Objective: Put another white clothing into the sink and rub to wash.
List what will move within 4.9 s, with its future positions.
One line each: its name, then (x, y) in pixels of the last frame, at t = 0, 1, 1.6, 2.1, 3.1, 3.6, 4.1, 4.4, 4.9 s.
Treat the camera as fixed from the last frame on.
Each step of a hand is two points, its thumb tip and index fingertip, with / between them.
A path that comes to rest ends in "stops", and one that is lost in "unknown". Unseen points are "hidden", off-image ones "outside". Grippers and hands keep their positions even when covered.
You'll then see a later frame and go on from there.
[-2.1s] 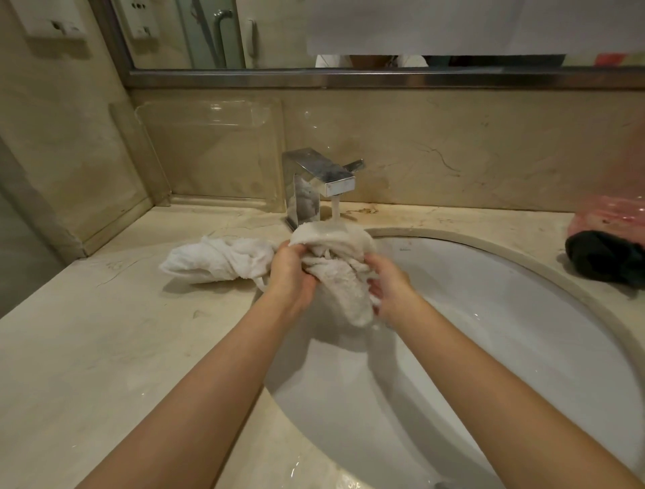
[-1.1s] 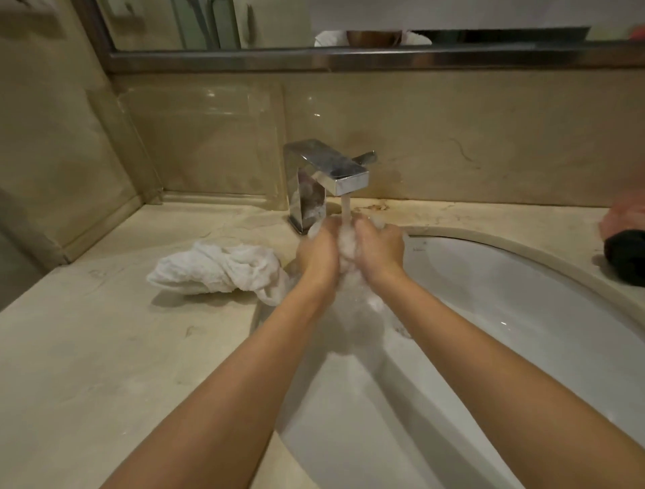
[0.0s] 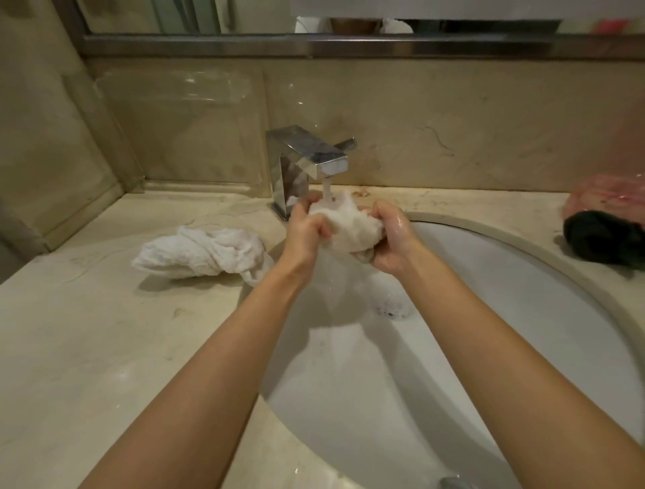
white garment with a small dark print: (348, 226) (333, 231) (326, 215) (337, 224) (329, 230) (349, 225) (334, 235) (332, 232) (341, 215)
left hand: (331, 231)/(333, 201) (298, 184)/(288, 190) (292, 190)/(329, 205) (314, 189)/(300, 191) (319, 195)/(328, 206) (335, 194)/(331, 211) (307, 191)/(335, 213) (303, 182)/(297, 199) (323, 194)/(320, 201)
right hand: (366, 221)/(353, 220) (325, 195)/(342, 199) (348, 195)/(344, 205) (333, 186)/(346, 199) (331, 205)/(333, 205) (351, 199)/(352, 205) (355, 217)/(345, 216) (347, 191)/(322, 220) (344, 192)/(340, 205)

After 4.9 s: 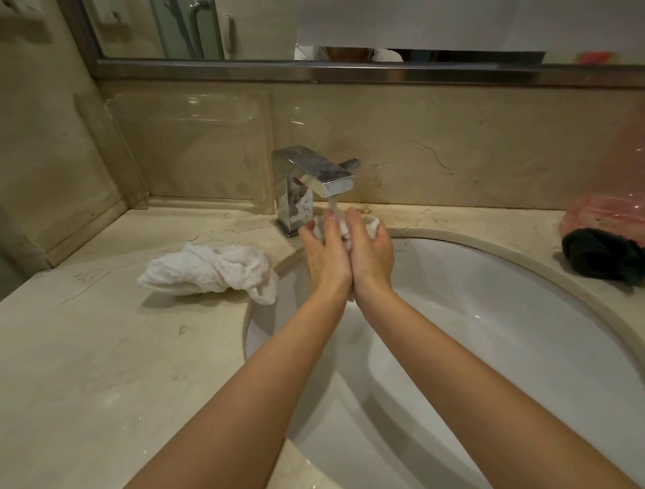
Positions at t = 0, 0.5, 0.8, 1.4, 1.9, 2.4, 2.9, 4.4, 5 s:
white garment with a small dark print: (346, 232) (338, 251) (335, 244) (360, 220) (344, 250) (359, 256) (353, 245) (341, 246) (351, 221)
left hand: (328, 211)/(324, 218) (315, 222)/(336, 225) (314, 208)/(326, 215) (369, 230)/(328, 212) (320, 214)/(324, 224) (355, 207)/(346, 236) (347, 220)/(338, 225) (327, 216)/(343, 225) (340, 208)/(330, 224)
right hand: (349, 210)/(345, 223) (329, 214)/(327, 235) (339, 214)/(322, 229) (369, 212)/(367, 218) (356, 201)/(358, 225) (378, 211)/(363, 220) (361, 237)/(358, 238) (348, 216)/(338, 230) (353, 197)/(358, 214)

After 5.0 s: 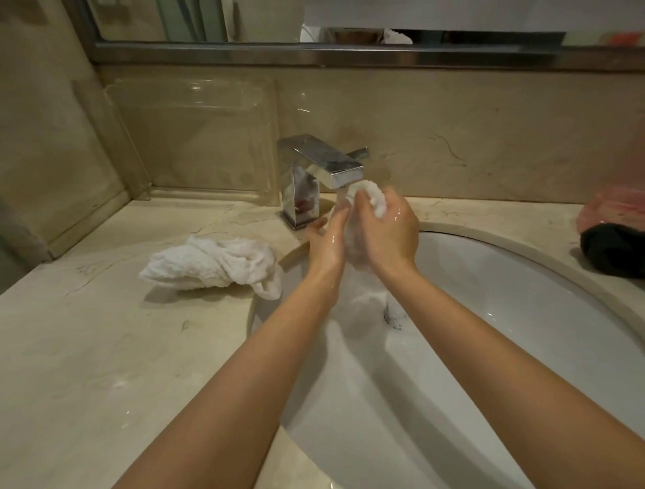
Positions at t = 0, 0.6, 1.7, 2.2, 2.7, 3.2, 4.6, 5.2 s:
white garment with a small dark print: (359, 214) (342, 247) (350, 252) (338, 249) (327, 253) (369, 267) (338, 234) (339, 249)
left hand: (348, 200)/(337, 216) (324, 202)/(346, 220) (298, 198)/(344, 223) (315, 201)/(319, 226) (295, 199)/(320, 219) (356, 268)/(341, 277) (312, 204)/(324, 212) (331, 225)/(346, 236)
right hand: (362, 189)/(366, 206) (353, 238)/(350, 213) (402, 205)/(363, 221) (357, 205)/(344, 235) (352, 227)/(344, 240) (411, 178)/(371, 186) (354, 232)/(349, 212) (348, 234)/(335, 213)

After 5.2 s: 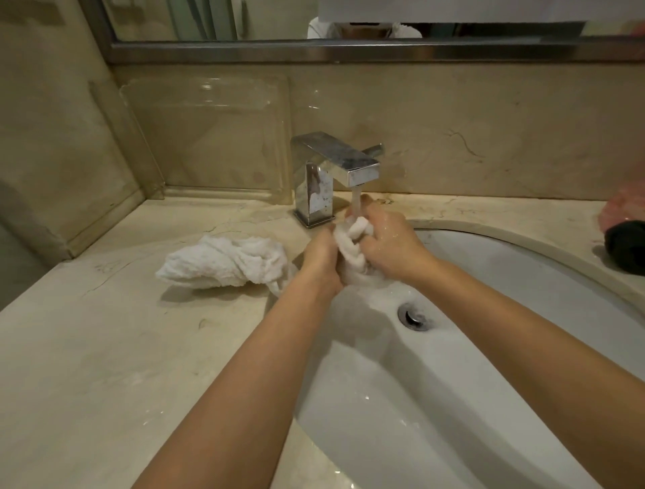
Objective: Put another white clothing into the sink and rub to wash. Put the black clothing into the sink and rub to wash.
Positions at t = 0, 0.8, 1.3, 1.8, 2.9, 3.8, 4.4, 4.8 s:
white garment with a small dark print: (353, 248) (360, 239) (394, 262) (414, 274) (390, 289) (263, 262) (254, 290) (215, 309)
left hand: (345, 224)/(360, 235) (322, 209)/(346, 209) (374, 218)/(376, 229) (448, 243)/(434, 219) (396, 278)/(413, 289) (251, 216)/(266, 216) (238, 311)/(265, 289) (479, 399)/(489, 401)
right hand: (363, 233)/(350, 212) (369, 180)/(367, 172) (406, 246)/(385, 254) (429, 246)/(391, 261) (383, 271)/(396, 278) (252, 270)/(268, 241) (314, 340)/(290, 295) (522, 369)/(502, 345)

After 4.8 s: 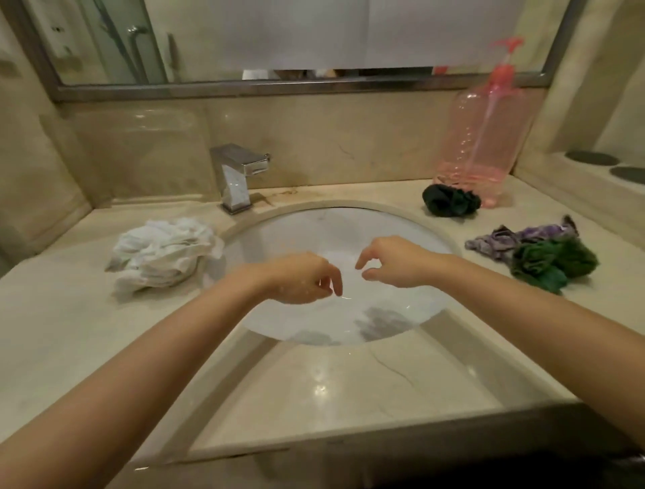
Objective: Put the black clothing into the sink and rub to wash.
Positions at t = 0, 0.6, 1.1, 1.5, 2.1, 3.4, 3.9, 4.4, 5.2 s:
black garment: (450, 201) (444, 200) (389, 221) (305, 237) (254, 228) (274, 227) (276, 239) (272, 235) (289, 233)
left hand: (330, 285)/(341, 290) (369, 301)/(372, 306) (374, 262)/(374, 238) (310, 232)/(299, 222) (263, 210)/(244, 211) (259, 208)/(254, 207) (256, 203)/(261, 206) (244, 212)/(247, 211) (272, 242)/(266, 232)
right hand: (360, 270)/(355, 263) (444, 225)/(437, 210) (404, 218)/(398, 209) (313, 217)/(298, 200) (274, 190)/(262, 162) (276, 192)/(277, 190) (272, 206)/(273, 208) (283, 198)/(281, 208) (303, 189)/(302, 196)

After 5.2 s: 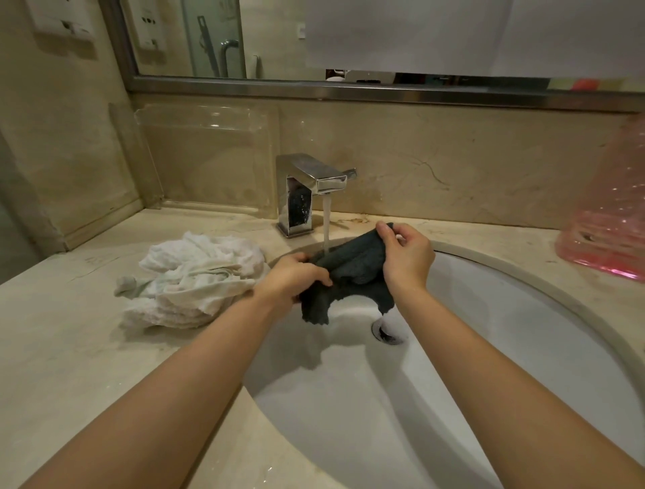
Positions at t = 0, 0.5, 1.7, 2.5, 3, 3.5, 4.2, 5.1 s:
black garment: (352, 272) (362, 287) (332, 259) (327, 259) (317, 257) (319, 237) (313, 252) (311, 281)
left hand: (331, 283)/(324, 266) (316, 267)/(323, 265) (329, 236)/(321, 240) (267, 217)/(282, 211) (280, 222)/(303, 225) (300, 215)/(313, 217) (306, 223)/(317, 241) (295, 226)/(306, 224)
right hand: (382, 220)/(379, 229) (385, 216)/(377, 223) (346, 227)/(320, 238) (325, 231)/(316, 234) (320, 232)/(306, 241) (318, 212)/(316, 198) (324, 238)/(311, 244) (315, 243)/(304, 258)

